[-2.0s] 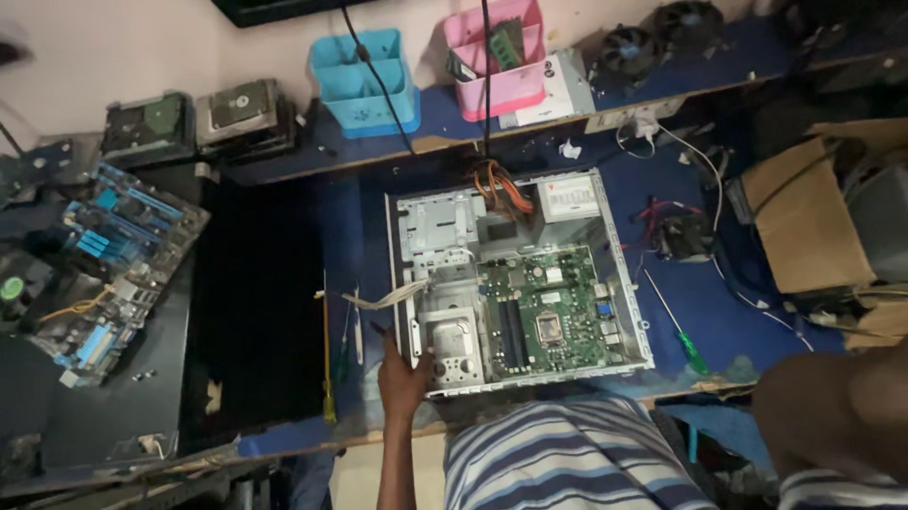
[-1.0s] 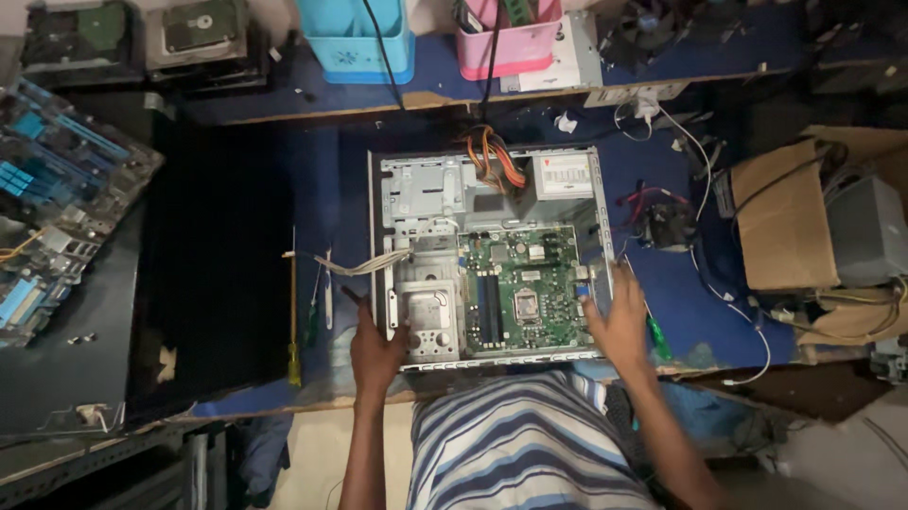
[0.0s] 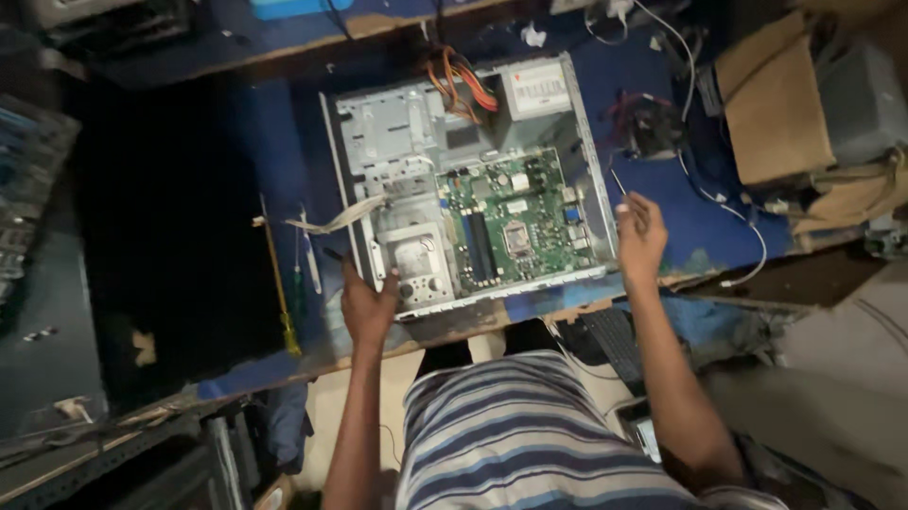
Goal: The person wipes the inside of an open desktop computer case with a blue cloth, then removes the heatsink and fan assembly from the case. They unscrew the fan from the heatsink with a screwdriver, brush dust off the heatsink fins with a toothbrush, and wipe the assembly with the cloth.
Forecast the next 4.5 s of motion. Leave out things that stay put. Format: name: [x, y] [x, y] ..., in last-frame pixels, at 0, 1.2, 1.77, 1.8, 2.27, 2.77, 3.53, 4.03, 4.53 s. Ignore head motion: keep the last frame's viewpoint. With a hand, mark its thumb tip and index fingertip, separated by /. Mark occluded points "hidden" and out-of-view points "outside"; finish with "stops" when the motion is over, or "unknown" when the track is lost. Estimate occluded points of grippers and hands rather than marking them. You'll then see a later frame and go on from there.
open desktop computer case: [468, 187] [441, 222] [431, 219] [429, 221] [452, 214] [469, 195] stops
blue cloth duster with turquoise handle: [717, 326] [697, 321] [688, 320] [691, 325] [712, 370] [781, 389] outside [375, 438] [267, 279]
left hand: [393, 271]/[353, 248] [391, 287]/[364, 271] [379, 286]/[358, 274] [377, 286]/[356, 274] [380, 294]/[337, 279] [641, 423]/[647, 381] outside unknown
right hand: [623, 208]/[629, 195] [630, 305]/[648, 275] [668, 304]/[675, 311] [674, 306]/[679, 316] [756, 368]/[750, 375] [881, 354]/[844, 333] [643, 392]/[585, 358] [554, 449]/[548, 414] [503, 257]/[511, 237]

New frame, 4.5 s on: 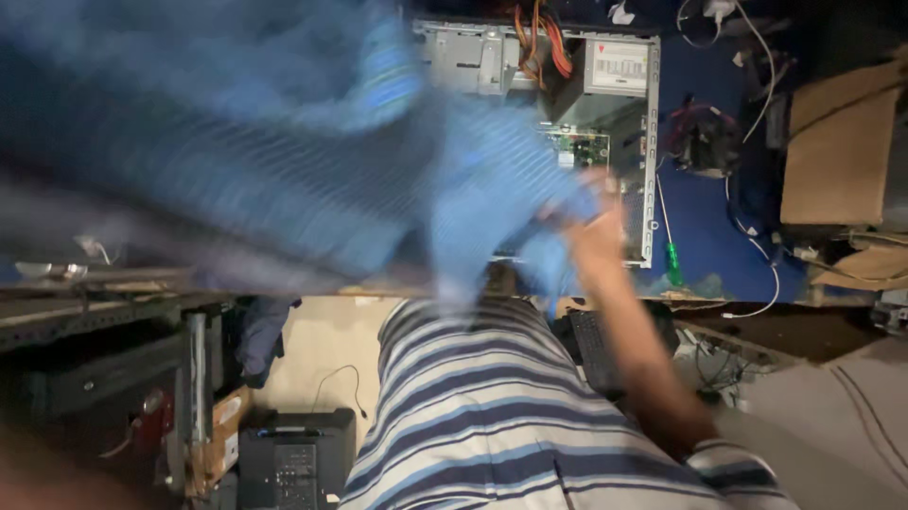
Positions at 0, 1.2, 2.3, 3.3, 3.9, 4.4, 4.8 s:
blue cloth duster with turquoise handle: [326, 156] [511, 95] [510, 89] [518, 95] [511, 102] [521, 107] [520, 106]
right hand: [549, 214]/[562, 196] [556, 215]/[542, 206] [563, 204]/[547, 179] [548, 205]/[549, 181] [547, 218]/[544, 210] [552, 209]/[549, 205] [558, 222]/[553, 218]

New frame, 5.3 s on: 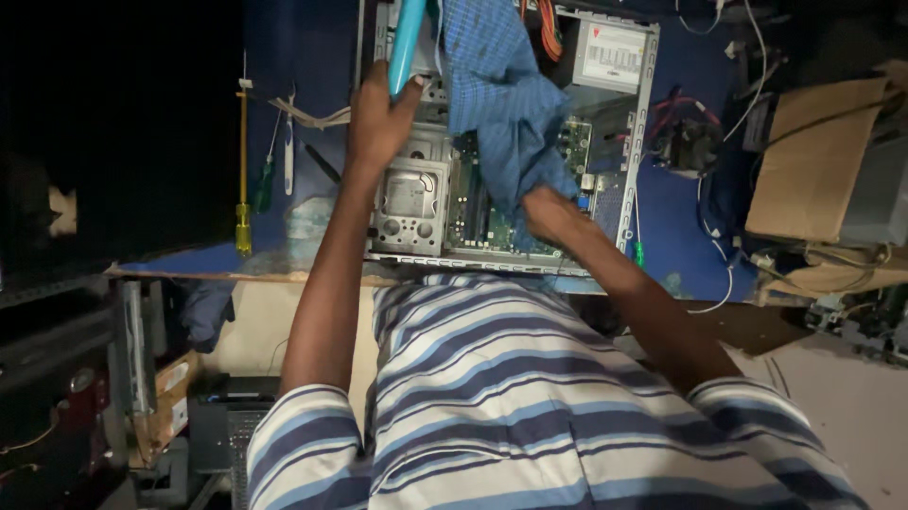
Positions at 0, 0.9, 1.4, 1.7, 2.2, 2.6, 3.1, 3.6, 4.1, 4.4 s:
blue cloth duster with turquoise handle: [499, 92] [505, 94] [506, 92] [506, 91] [516, 85] [522, 67] [511, 89] [504, 95] stops
left hand: [418, 77]/[397, 79] [419, 82]/[399, 81] [421, 82]/[402, 82] [421, 81]/[401, 83] [428, 76]/[403, 60] [422, 71]/[401, 73] [421, 74]/[400, 73] [422, 77]/[404, 78] stops
right hand: [528, 215]/[526, 210] [524, 214]/[523, 206] [521, 214]/[524, 202] [525, 213]/[528, 201] [531, 199]/[537, 189] [546, 179]/[542, 149] [520, 211]/[515, 207] [522, 222]/[510, 212] [523, 210]/[514, 206] [526, 210]/[521, 206]

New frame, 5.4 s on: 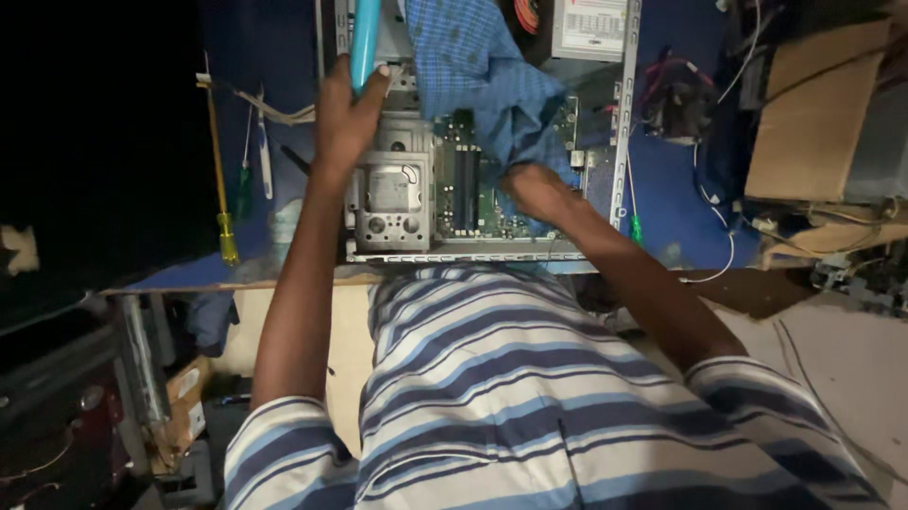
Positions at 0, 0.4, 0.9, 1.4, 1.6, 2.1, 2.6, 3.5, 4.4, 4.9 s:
open desktop computer case: [480, 122] [480, 122] [480, 122] [480, 122] [480, 122] [460, 123] [470, 123] [474, 122] [476, 127] [477, 139]
blue cloth duster with turquoise handle: [482, 78] [491, 70] [676, 162] [791, 265] [741, 346] [591, 299] stops
heatsink and fan assembly: [680, 108] [680, 108] [680, 108] [680, 108] [680, 108] [680, 108] [683, 113] [709, 141] [728, 210] [701, 296]
left hand: [386, 66]/[371, 73] [393, 84]/[379, 86] [505, 233]/[491, 180] [611, 272]/[660, 209] [463, 200]/[457, 151] [358, 204]/[335, 172] [357, 201]/[336, 169] [363, 204]/[346, 167] [486, 266]/[478, 207] [490, 248]/[475, 187]
right hand: [517, 196]/[506, 187] [523, 185]/[509, 171] [697, 172]/[729, 147] [867, 316]/[861, 288] [777, 355]/[805, 352] [746, 321]/[774, 338] [670, 129]/[750, 107] [749, 165]/[721, 139] [761, 249]/[744, 203] [739, 334]/[721, 293]

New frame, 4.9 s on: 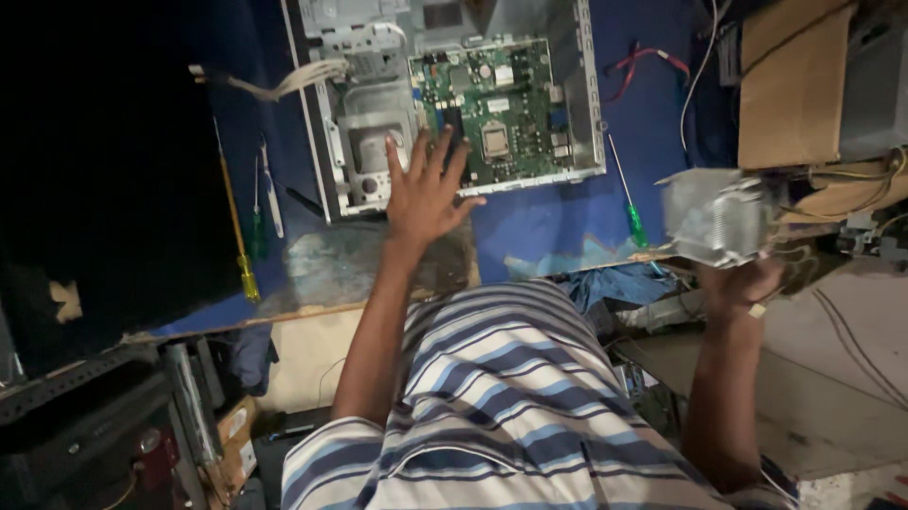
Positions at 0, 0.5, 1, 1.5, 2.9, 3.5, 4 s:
heatsink and fan assembly: [715, 217] [631, 243] [678, 245] [532, 220] [485, 251] [493, 259] [502, 265]
left hand: [486, 201]/[462, 141] [484, 188]/[458, 174] [550, 108]/[555, 108] [442, 212]/[444, 207] [487, 253]/[471, 215] [502, 272]/[479, 222] [513, 287]/[475, 230]
right hand: [764, 247]/[737, 211] [664, 255]/[649, 212] [703, 263]/[688, 217] [530, 239]/[553, 189] [483, 273]/[520, 217] [486, 272]/[541, 224] [498, 280]/[533, 217]

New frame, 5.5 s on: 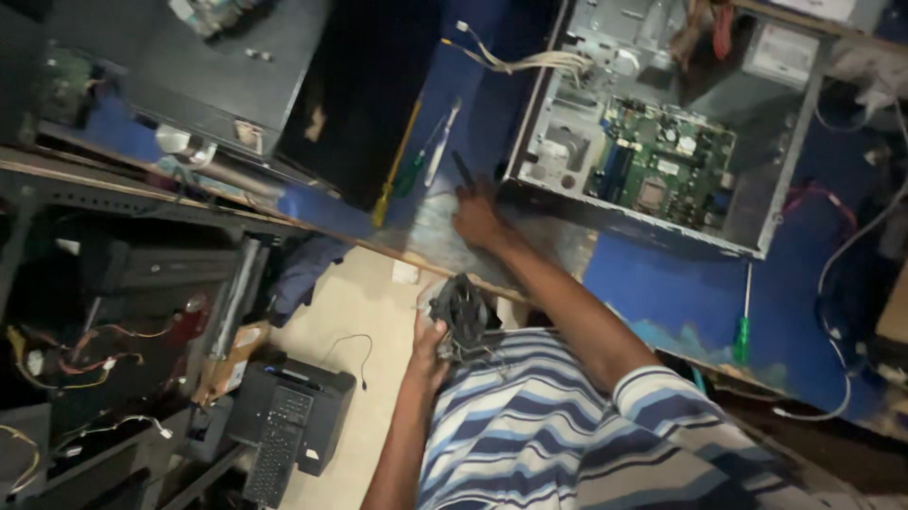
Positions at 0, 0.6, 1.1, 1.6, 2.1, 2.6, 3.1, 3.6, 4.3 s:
heatsink and fan assembly: [460, 315] [471, 279] [585, 226] [600, 232] [605, 239] [610, 238] [615, 238] [625, 255] [617, 271]
black-handled screwdriver: [464, 173] [538, 257] [747, 327] [763, 336] [755, 337] [757, 341] [767, 343] [777, 369] [782, 392]
left hand: [442, 325]/[439, 283] [466, 291]/[454, 245] [579, 260]/[601, 167] [595, 276]/[619, 173] [602, 286]/[625, 182] [609, 289]/[627, 178] [615, 294]/[637, 178] [621, 318]/[661, 199] [617, 333]/[650, 215]
right hand: [455, 217]/[457, 192] [527, 254]/[541, 244] [747, 328]/[759, 319] [764, 331]/[780, 326] [753, 328]/[768, 326] [756, 332]/[769, 331] [742, 329]/[771, 329] [772, 344]/[768, 350] [779, 390]/[777, 366]

